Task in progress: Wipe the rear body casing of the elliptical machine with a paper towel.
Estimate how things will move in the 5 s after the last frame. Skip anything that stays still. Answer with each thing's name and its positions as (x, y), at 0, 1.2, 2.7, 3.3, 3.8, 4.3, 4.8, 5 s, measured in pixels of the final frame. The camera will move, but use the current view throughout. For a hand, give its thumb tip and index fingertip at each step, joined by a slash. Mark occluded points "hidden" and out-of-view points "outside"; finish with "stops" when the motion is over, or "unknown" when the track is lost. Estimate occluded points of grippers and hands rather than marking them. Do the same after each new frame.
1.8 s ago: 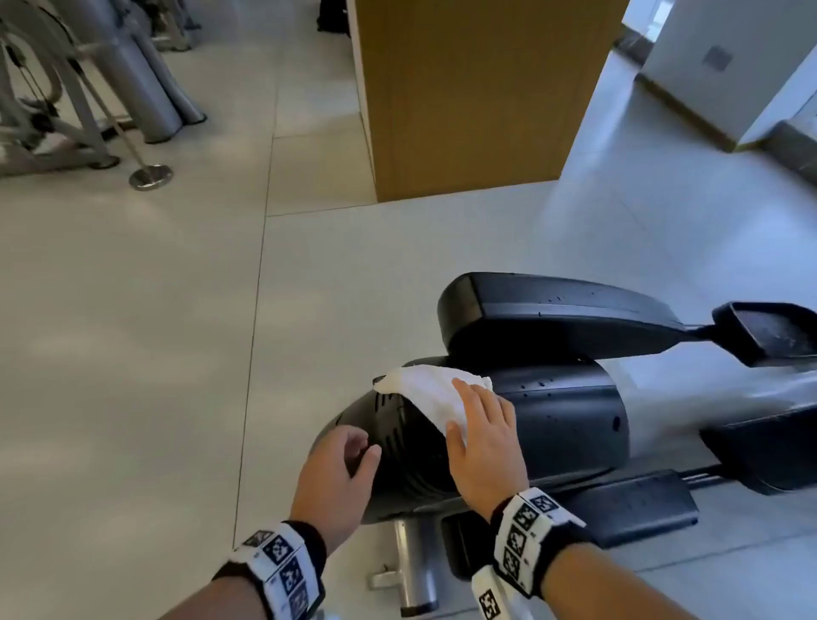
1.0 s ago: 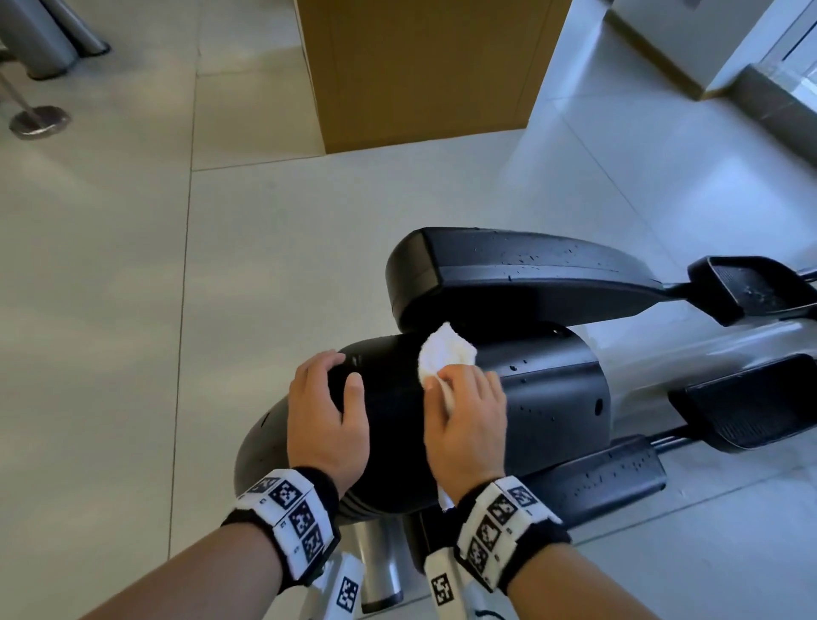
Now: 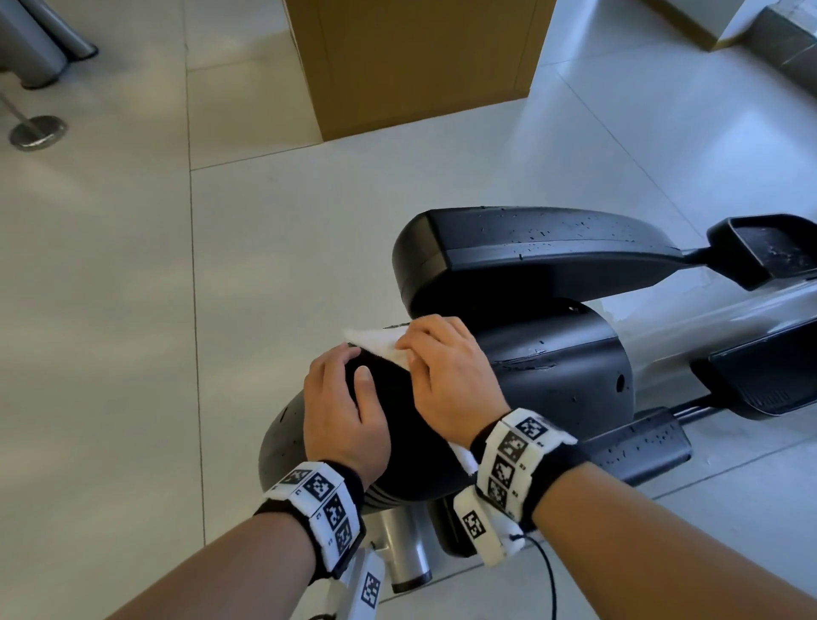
white paper towel: (389, 345) (490, 369) (526, 418) (536, 423) (541, 422) (599, 411) (559, 472) (527, 512)
left hand: (361, 372)/(359, 351) (360, 373)/(363, 353) (368, 385)/(365, 364) (371, 399)/(367, 374) (371, 401)/(366, 375) (369, 402)/(368, 377) (367, 469)/(352, 447) (372, 530)/(356, 526)
right hand: (415, 355)/(400, 349) (502, 361)/(501, 344) (535, 391)/(543, 408) (554, 402)/(561, 411) (550, 409)/(554, 413) (641, 378)/(635, 388) (577, 454)/(574, 467) (538, 485)/(543, 498)

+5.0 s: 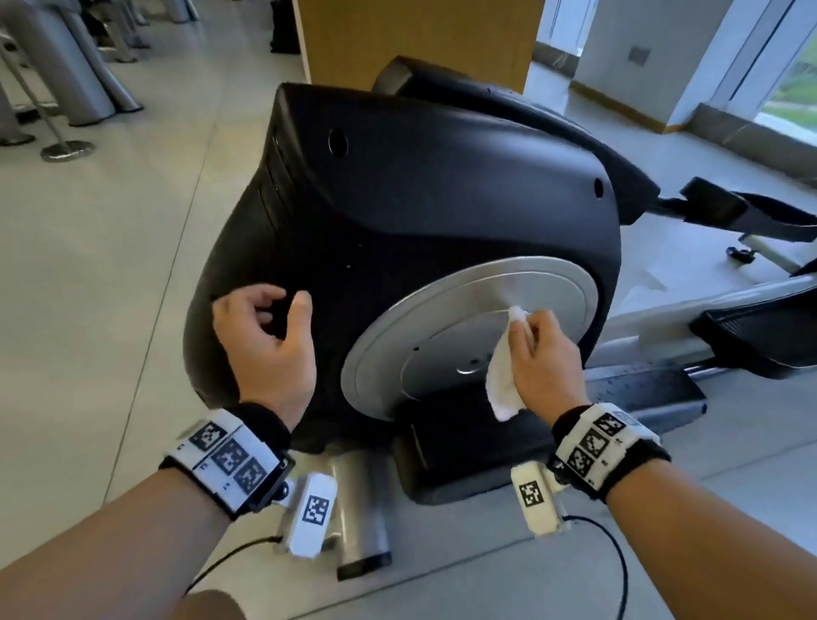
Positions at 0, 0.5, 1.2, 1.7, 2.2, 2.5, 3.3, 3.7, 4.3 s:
white paper towel: (506, 364) (442, 408) (468, 403) (497, 436) (560, 459) (489, 486) (557, 442) (525, 400) (573, 383)
left hand: (301, 295)/(282, 295) (402, 419)/(398, 425) (421, 402)/(422, 404) (421, 403)/(421, 406) (422, 403)/(422, 405) (422, 403)/(422, 404) (434, 407)/(436, 398) (487, 399)/(478, 386) (492, 403)/(478, 390)
right hand: (518, 323)/(525, 341) (439, 420)/(442, 426) (468, 421)/(477, 428) (493, 463)/(491, 470) (547, 463)/(553, 445) (480, 494)/(478, 475) (553, 446)/(551, 454) (519, 412)/(525, 415) (571, 385)/(576, 390)

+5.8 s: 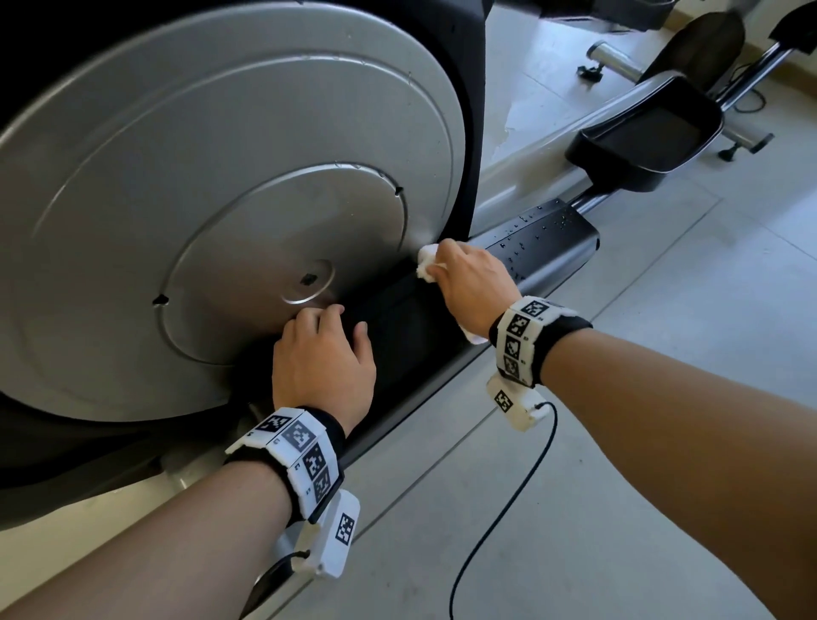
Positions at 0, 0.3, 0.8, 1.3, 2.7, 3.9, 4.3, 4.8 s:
white paper towel: (431, 265) (496, 243) (463, 264) (509, 245) (512, 221) (580, 226) (560, 204) (538, 233)
left hand: (360, 328)/(340, 313) (361, 328)/(342, 314) (359, 330)/(343, 314) (492, 311)/(459, 298) (496, 300)/(445, 257) (491, 299)/(436, 247) stops
right hand: (433, 262)/(447, 271) (502, 246)/(510, 257) (476, 308)/(476, 301) (514, 260)/(517, 268) (525, 247)/(509, 231) (511, 219)/(515, 208) (552, 213)/(567, 205) (534, 265)/(538, 238)

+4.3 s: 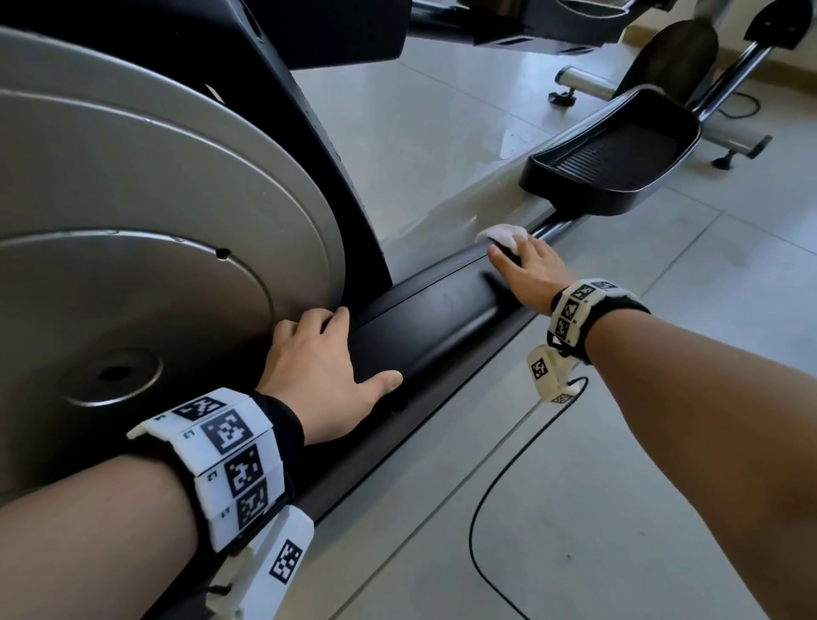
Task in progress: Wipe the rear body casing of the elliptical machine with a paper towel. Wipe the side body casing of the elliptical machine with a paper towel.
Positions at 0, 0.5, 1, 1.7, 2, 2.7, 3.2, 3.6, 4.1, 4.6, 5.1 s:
white paper towel: (504, 238) (461, 278) (511, 244) (518, 270) (524, 258) (505, 278) (461, 320) (368, 386) (58, 351) hidden hidden
left hand: (396, 367)/(339, 303) (395, 368)/(337, 306) (394, 369)/(337, 306) (392, 369)/(334, 306) (393, 369)/(336, 305) (395, 370)/(337, 307) (394, 369)/(336, 307) (309, 431)/(278, 376) outside unknown
right hand: (491, 250)/(517, 238) (454, 318)/(469, 282) (501, 262)/(522, 252) (558, 267)/(543, 261) (536, 257)/(533, 262) (504, 280)/(505, 291) (461, 324)/(460, 341) (368, 386)/(374, 402) (67, 352)/(60, 332) unknown

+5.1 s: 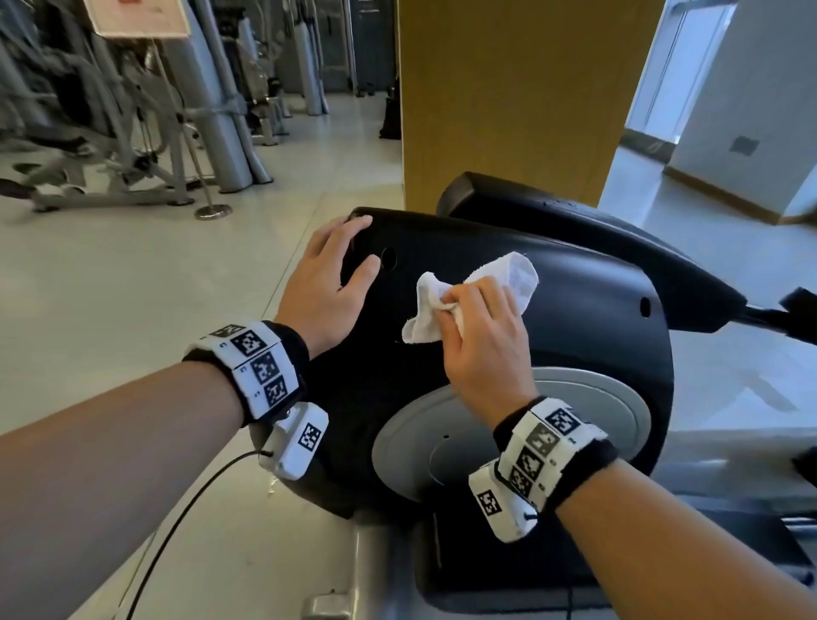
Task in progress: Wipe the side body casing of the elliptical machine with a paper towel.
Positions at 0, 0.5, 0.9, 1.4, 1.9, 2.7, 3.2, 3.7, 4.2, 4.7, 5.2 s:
white paper towel: (460, 294) (426, 296) (387, 279) (346, 258) (363, 297) (356, 278) (349, 264) (351, 280) (349, 275) (338, 282) (355, 324)
left hand: (371, 255)/(366, 217) (353, 252)/(365, 218) (353, 227)/(376, 204) (356, 229)/(381, 204) (356, 227)/(380, 202) (354, 230)/(376, 207) (356, 228)/(375, 206) (350, 234)/(378, 197) (352, 235)/(381, 199) stops
right hand: (447, 311)/(448, 303) (417, 311)/(420, 302) (386, 284)/(395, 281) (344, 259)/(350, 257) (362, 304)/(368, 299) (349, 282)/(355, 278) (347, 267)/(356, 265) (348, 283)/(354, 284) (342, 278)/(353, 276) (338, 282)/(338, 284) (359, 331)/(350, 320)

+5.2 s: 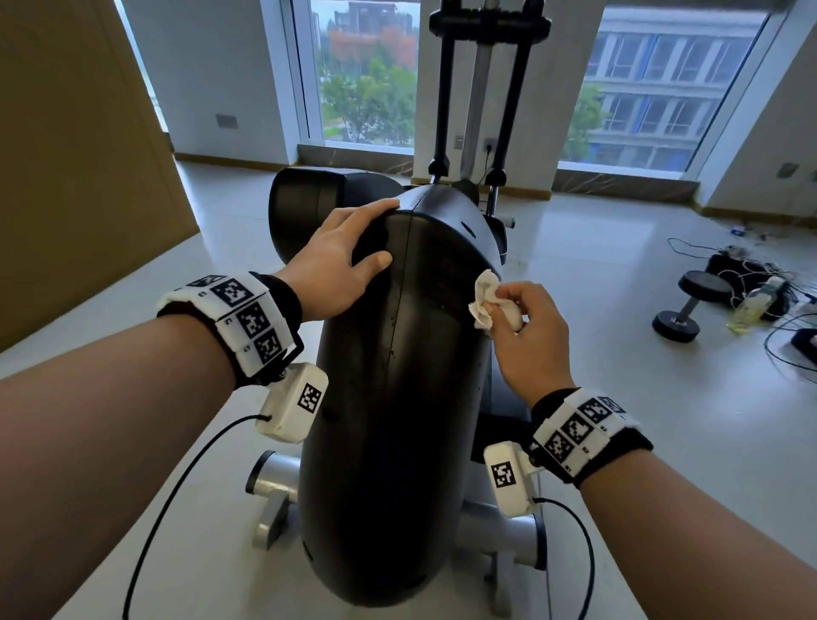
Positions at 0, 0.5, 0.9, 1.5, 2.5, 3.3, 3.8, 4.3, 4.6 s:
white paper towel: (490, 300) (445, 300) (433, 298) (408, 410) (402, 384) (424, 449) (438, 445) (443, 482) (434, 568)
left hand: (385, 253)/(394, 197) (386, 253)/(393, 198) (386, 248)/(387, 200) (386, 256)/(387, 202) (384, 256)/(385, 201) (385, 258)/(384, 203) (352, 354)/(341, 344) (343, 365)/(339, 363) (343, 364)/(339, 357)
right hand: (489, 307)/(495, 297) (447, 302)/(458, 299) (441, 298)/(448, 294) (393, 425)/(395, 417) (400, 389)/(403, 386) (428, 452)/(430, 452) (439, 445)/(456, 450) (447, 483)/(448, 492) (443, 557)/(431, 560)

